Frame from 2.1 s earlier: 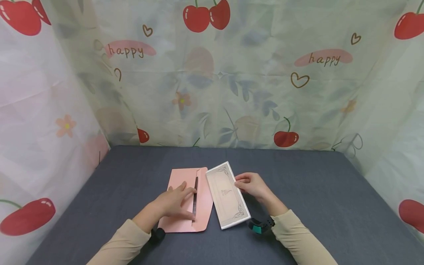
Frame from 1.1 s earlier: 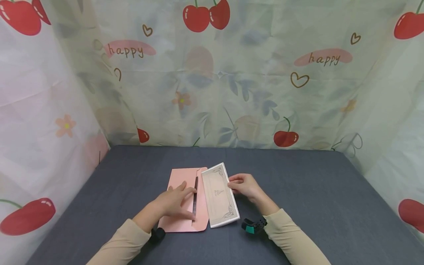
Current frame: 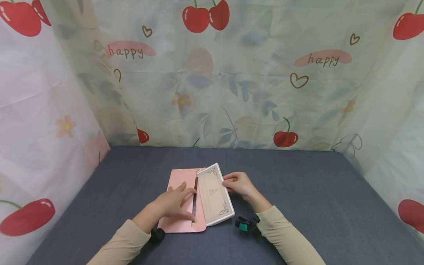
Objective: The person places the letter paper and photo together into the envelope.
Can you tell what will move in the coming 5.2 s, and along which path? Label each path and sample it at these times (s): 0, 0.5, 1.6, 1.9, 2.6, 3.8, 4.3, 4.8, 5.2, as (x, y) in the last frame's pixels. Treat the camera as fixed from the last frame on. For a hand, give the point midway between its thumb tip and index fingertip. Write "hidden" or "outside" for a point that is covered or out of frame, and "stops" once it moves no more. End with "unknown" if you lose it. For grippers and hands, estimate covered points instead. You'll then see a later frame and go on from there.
decorated letter paper and photo stack: (215, 194) (213, 193) (207, 195) (206, 195) (204, 196) stops
right hand: (222, 180) (220, 179) (216, 182) (215, 184) (213, 185) (212, 184) (211, 184) stops

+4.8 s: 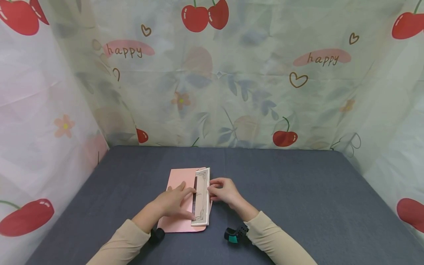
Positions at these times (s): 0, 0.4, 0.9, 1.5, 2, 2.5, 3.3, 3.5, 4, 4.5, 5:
right hand: (209, 183) (208, 184) (207, 184) (205, 185) (204, 185) (204, 185) (202, 185) (202, 185) (201, 185) stops

